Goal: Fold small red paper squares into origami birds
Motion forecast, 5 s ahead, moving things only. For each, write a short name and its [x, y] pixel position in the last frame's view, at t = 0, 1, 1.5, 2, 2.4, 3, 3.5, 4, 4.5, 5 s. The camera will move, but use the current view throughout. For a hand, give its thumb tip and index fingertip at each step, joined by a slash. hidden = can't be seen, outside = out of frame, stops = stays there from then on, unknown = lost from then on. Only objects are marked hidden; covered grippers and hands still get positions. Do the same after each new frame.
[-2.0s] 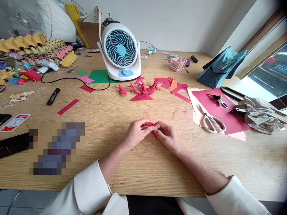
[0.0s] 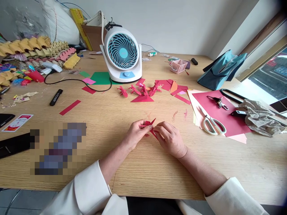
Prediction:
left hand: [156, 126]/[153, 127] [156, 128]/[154, 128] [156, 127]/[153, 129] [156, 126]/[153, 128] [157, 127]/[155, 129] [155, 129]/[155, 129] [156, 131]/[154, 132] [155, 131]/[154, 132] [154, 132]/[153, 134] [156, 128]/[154, 130]
right hand: [155, 132]/[152, 131] [156, 132]/[153, 133] [156, 132]/[153, 134] [156, 132]/[154, 132] [157, 131]/[155, 132] stops

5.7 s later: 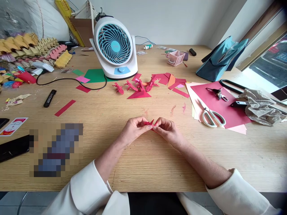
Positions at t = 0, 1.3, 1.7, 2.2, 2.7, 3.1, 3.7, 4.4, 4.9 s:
partly folded red origami bird: [148, 124] [148, 123] [147, 122] [148, 122] [149, 124] [148, 127] [153, 126] [156, 122] [158, 122]
left hand: [154, 127]/[149, 129] [154, 126]/[151, 126] [152, 125]/[150, 127] [153, 124]/[152, 125] [154, 127]/[149, 129] [152, 129]/[145, 132] [153, 126]/[148, 129] [149, 121]/[151, 122] [151, 127]/[153, 128]

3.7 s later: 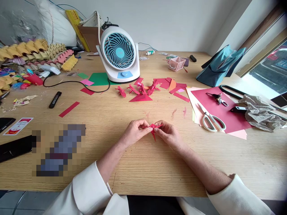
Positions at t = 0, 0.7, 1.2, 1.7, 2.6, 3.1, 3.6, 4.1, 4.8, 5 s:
partly folded red origami bird: [154, 128] [157, 125] [159, 125] [159, 125] [159, 126] [160, 126] [159, 125] [159, 126] stops
left hand: [154, 128]/[149, 132] [151, 124]/[152, 125] [153, 129]/[154, 130] [153, 130]/[155, 132] [153, 128]/[151, 130] [155, 130]/[153, 131] [154, 129]/[152, 131] [154, 129]/[152, 131] [152, 130]/[153, 123] [154, 130]/[154, 125]

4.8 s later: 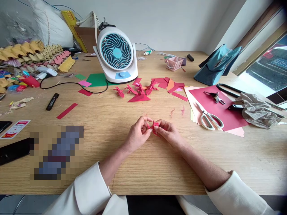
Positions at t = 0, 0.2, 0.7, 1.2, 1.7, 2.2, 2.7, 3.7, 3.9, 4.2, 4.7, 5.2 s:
partly folded red origami bird: [155, 125] [155, 126] [154, 127] [152, 128] [152, 128] [151, 124] [153, 125] [149, 123] [150, 124] [152, 123] stops
left hand: [151, 130]/[152, 123] [153, 129]/[152, 125] [154, 130]/[152, 128] [154, 132]/[152, 131] [155, 132]/[152, 132] [153, 127]/[151, 128] [156, 129]/[152, 129] [151, 124]/[150, 125] [152, 125]/[150, 127] [154, 127]/[152, 127] [154, 129]/[152, 127] [155, 129]/[151, 126]

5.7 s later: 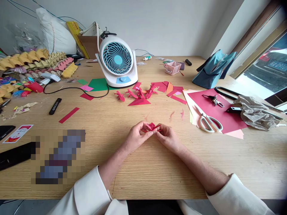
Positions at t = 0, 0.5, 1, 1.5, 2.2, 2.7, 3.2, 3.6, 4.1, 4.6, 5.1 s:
partly folded red origami bird: [152, 127] [148, 131] [149, 133] [149, 133] [149, 131] [151, 131] [151, 132] [150, 132] [151, 133] [151, 134] [151, 135]
left hand: [155, 132]/[151, 128] [154, 133]/[150, 133] [154, 132]/[152, 133] [156, 133]/[151, 134] [153, 132]/[153, 133] [151, 131]/[152, 131] [153, 133]/[153, 133] [153, 133]/[153, 134] [153, 133]/[153, 134] [154, 134]/[154, 135] [156, 136]/[154, 136]
right hand: [151, 132]/[153, 133] [148, 136]/[152, 137] [154, 131]/[153, 132] [154, 131]/[154, 133] [155, 132]/[156, 133] [157, 127]/[154, 134] [154, 129]/[156, 135] [154, 132]/[156, 136] [155, 131]/[156, 136] [155, 133]/[155, 137] [156, 135]/[156, 139]

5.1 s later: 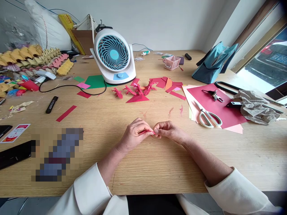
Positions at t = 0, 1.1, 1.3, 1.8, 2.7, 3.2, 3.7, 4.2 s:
left hand: [154, 132]/[153, 133] [152, 129]/[151, 131] stops
right hand: [154, 132]/[154, 135] [153, 130]/[154, 133] [151, 130]/[153, 133] [151, 130]/[153, 132] [151, 129]/[155, 132] [153, 125]/[156, 130] [154, 129]/[152, 130] [155, 129]/[153, 131]

